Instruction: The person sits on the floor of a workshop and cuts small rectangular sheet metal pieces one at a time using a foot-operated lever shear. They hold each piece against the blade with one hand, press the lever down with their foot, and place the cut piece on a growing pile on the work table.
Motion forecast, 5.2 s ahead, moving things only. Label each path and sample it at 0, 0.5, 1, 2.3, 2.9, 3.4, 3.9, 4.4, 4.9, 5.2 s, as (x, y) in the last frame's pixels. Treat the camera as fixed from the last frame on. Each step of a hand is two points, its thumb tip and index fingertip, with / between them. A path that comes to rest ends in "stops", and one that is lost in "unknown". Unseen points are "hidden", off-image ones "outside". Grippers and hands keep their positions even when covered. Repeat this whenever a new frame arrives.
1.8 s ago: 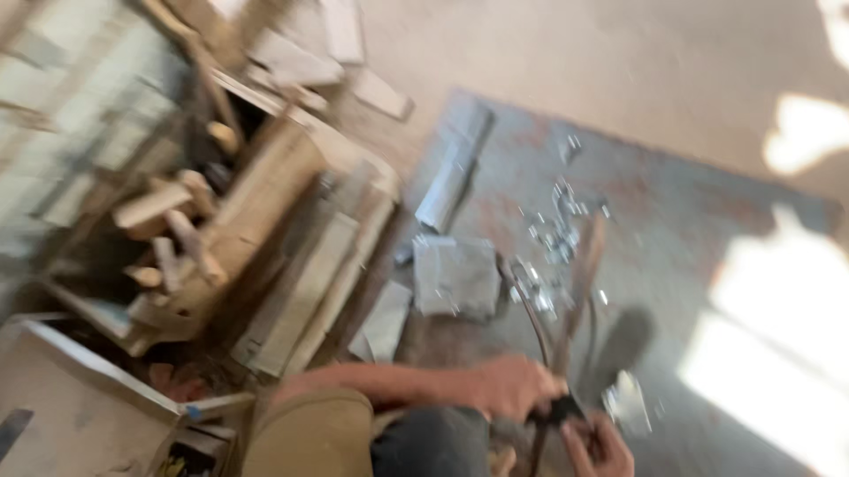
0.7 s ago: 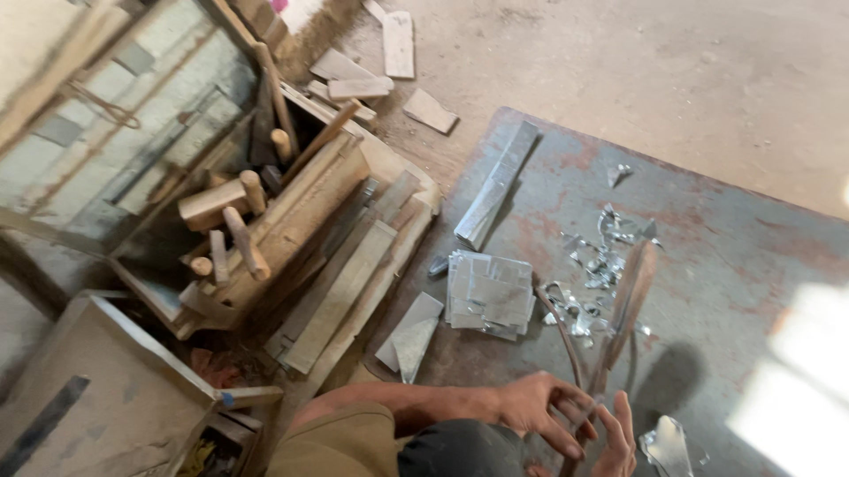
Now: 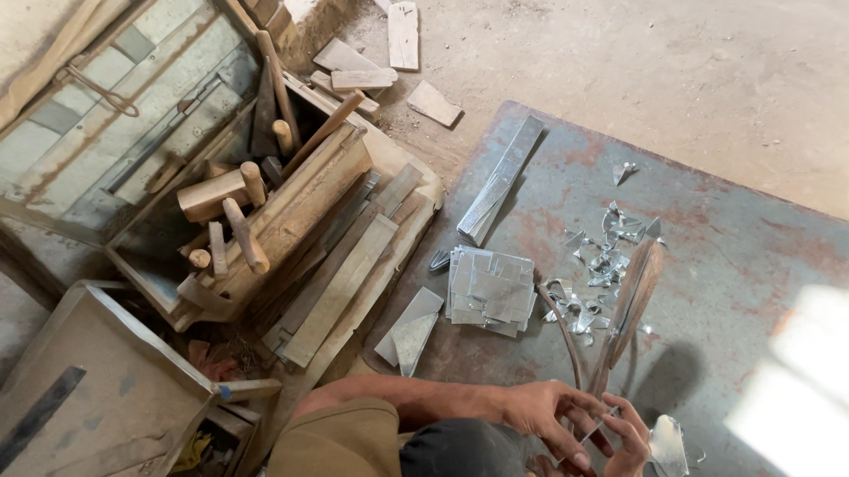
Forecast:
small sheet metal piece: (592, 432) (592, 434) (592, 444) (605, 430) (605, 307) (611, 306) (601, 328) (595, 334) (598, 337) (599, 326)
long rusty lever shear: (604, 368) (604, 368) (604, 368) (604, 368) (604, 368) (606, 365) (593, 370) (590, 373) stops
left hand: (579, 454)/(608, 427) (581, 454)/(613, 426) (583, 462)/(621, 431) (582, 431)/(616, 404) (578, 316)/(589, 295) (596, 315)/(610, 296) (588, 332)/(593, 311) (584, 337)/(572, 334) (584, 342)/(591, 320) (586, 338)/(592, 314)
right hand: (578, 434)/(616, 413) (550, 450)/(620, 414) (549, 460)/(616, 423) (615, 437)/(615, 429) (566, 457)/(607, 445) outside outside outside outside outside

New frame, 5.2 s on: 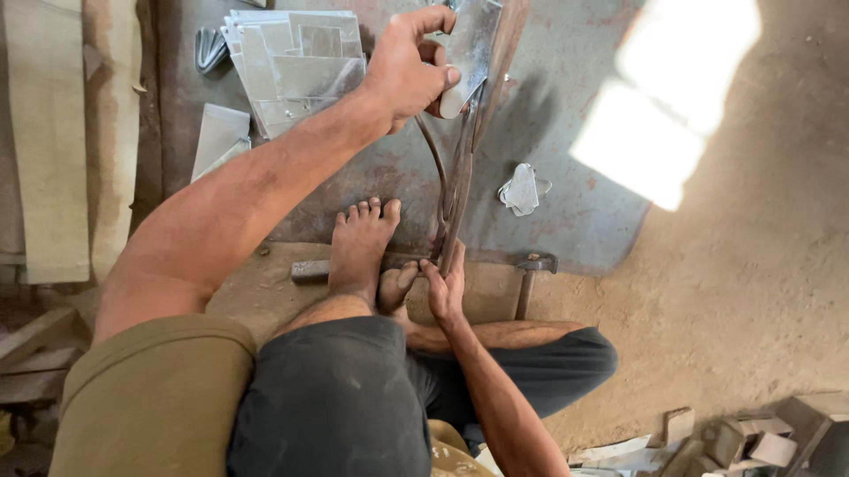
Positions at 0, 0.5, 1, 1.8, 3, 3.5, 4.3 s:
small sheet metal piece: (470, 53) (465, 86) (463, 101) (465, 76) (460, 71) (463, 58) (431, 55)
long rusty lever shear: (468, 139) (466, 154) (470, 159) (470, 159) (472, 145) stops
left hand: (457, 76)/(459, 36) (451, 104)/(452, 68) (449, 119)/(455, 84) (483, 82)/(471, 80) (470, 91)/(474, 84) (459, 85)/(465, 54) (415, 66)/(414, 64)
right hand: (426, 263)/(443, 234) (424, 274)/(448, 240) (430, 279)/(449, 248) (427, 274)/(428, 253) (429, 295)/(416, 278) (426, 289)/(419, 268) (427, 281)/(416, 267)

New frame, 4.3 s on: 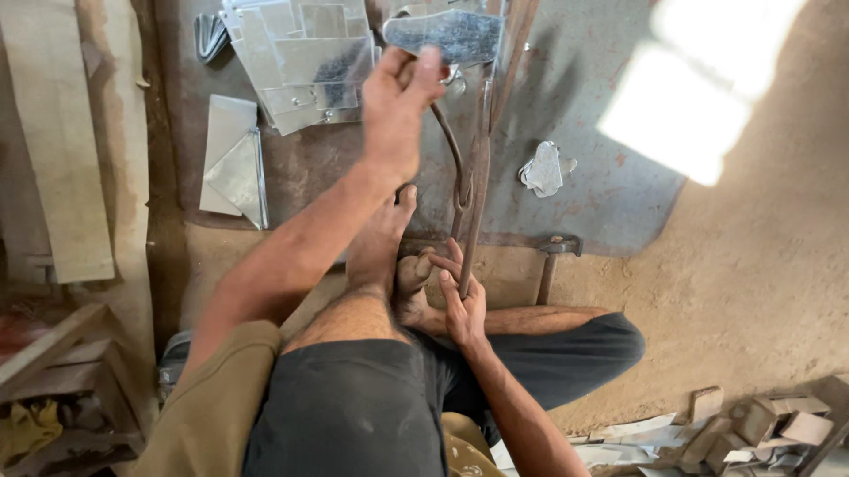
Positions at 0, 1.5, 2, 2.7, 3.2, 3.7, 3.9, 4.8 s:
small sheet metal piece: (444, 36) (479, 28) (483, 30) (490, 33) (480, 26) (478, 33) (476, 35) (460, 224)
left hand: (427, 50)/(426, 46) (461, 19)/(451, 34) unknown
right hand: (445, 273)/(434, 258) (452, 290)/(438, 266) (436, 280)/(455, 245) (440, 253)/(463, 222) (445, 264)/(468, 231) (443, 271)/(441, 258) (435, 260)/(435, 262) (467, 234)/(473, 217)

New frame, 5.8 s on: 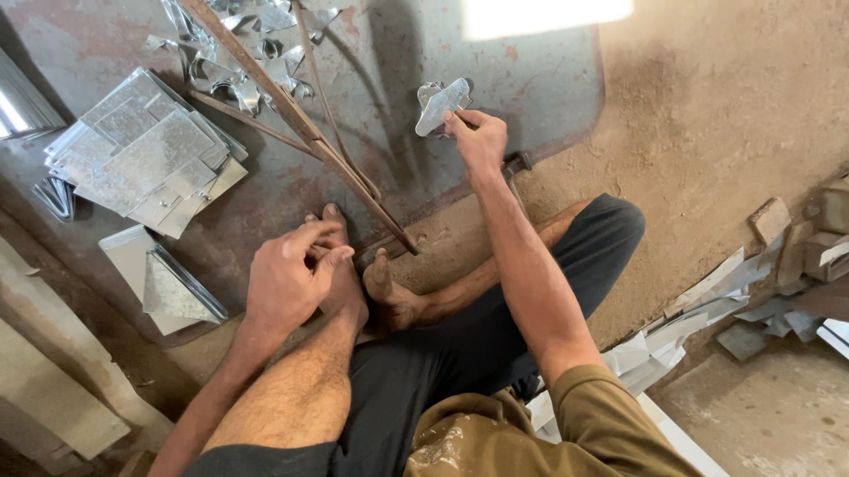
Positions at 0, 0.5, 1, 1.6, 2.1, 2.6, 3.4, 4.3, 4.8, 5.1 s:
small sheet metal piece: hidden hidden hidden hidden hidden hidden (141, 162) (302, 204) (322, 239) (329, 247)
long rusty lever shear: (308, 133) (314, 129) (314, 144) (329, 166) (324, 168) (324, 150) (305, 103) (226, 128) stops
left hand: (348, 249)/(336, 226) (283, 265)/(283, 295) outside outside outside outside (184, 154)/(150, 113) (307, 216)/(302, 182) (341, 253)/(339, 192) (341, 265)/(336, 189)
right hand: (446, 104)/(450, 102) (385, 214)/(381, 187) (379, 226)/(365, 198) (372, 237)/(368, 197) (369, 229)/(361, 200) (368, 221)/(360, 189) (352, 192)/(365, 198) (312, 291)/(318, 204) (318, 290)/(310, 209) (318, 285)/(318, 213)

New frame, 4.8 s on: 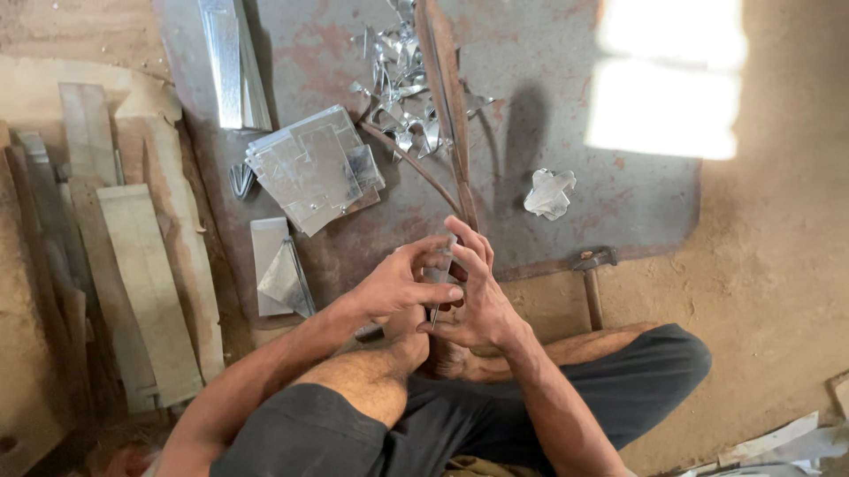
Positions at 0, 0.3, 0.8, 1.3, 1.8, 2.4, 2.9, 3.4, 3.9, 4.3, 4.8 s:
small sheet metal piece: (440, 278) (452, 286) (456, 269) (468, 263) (479, 251) (440, 169) (431, 85) (434, 97) stops
left hand: (454, 295)/(457, 243) (460, 304)/(464, 240) (459, 294)/(467, 229) (467, 275)/(474, 237) (462, 263)/(477, 212) (428, 187)/(393, 118) (425, 107)/(405, 34) (431, 118)/(410, 47) (430, 119)/(412, 50) (432, 119)/(412, 45) (435, 124)/(406, 48)
right hand: (420, 321)/(452, 251) (425, 317)/(467, 255) (428, 318)/(470, 253) (435, 309)/(485, 244) (443, 305)/(502, 222) (439, 239)/(476, 185) (471, 334)/(474, 313) (473, 338)/(472, 325) (476, 331)/(476, 308) (472, 318)/(483, 283) (470, 295)/(485, 260)

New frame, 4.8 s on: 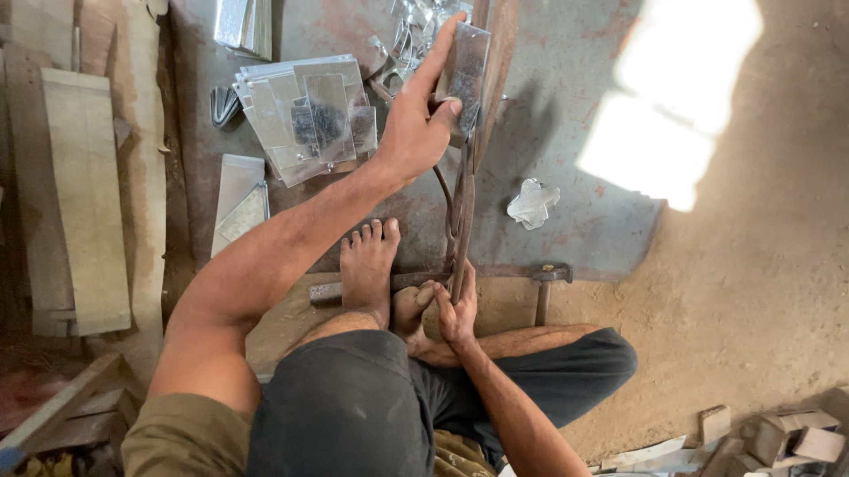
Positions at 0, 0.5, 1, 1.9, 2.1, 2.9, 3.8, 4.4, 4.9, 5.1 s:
small sheet metal piece: (466, 80) (460, 96) (462, 97) (458, 122) (457, 119) (449, 110) (433, 105) (417, 88) stops
long rusty lever shear: (470, 172) (467, 177) (465, 181) (470, 191) (467, 188) (469, 173) (463, 175) stops
left hand: (454, 108)/(452, 21) (469, 151)/(450, 41) (489, 147)/(446, 68) (482, 164)/(434, 102) (482, 167)/(433, 100) (447, 168)/(435, 91) (398, 155)/(428, 86) (382, 103)/(352, 76) (415, 94)/(417, 85) (414, 98)/(414, 92)
right hand: (436, 283)/(457, 253) (435, 297)/(456, 266) (440, 284)/(457, 253) (441, 320)/(429, 303) (434, 308)/(427, 291) (437, 305)/(425, 289) (440, 315)/(426, 305) (440, 304)/(427, 293) (444, 310)/(427, 300) (438, 305)/(427, 295)

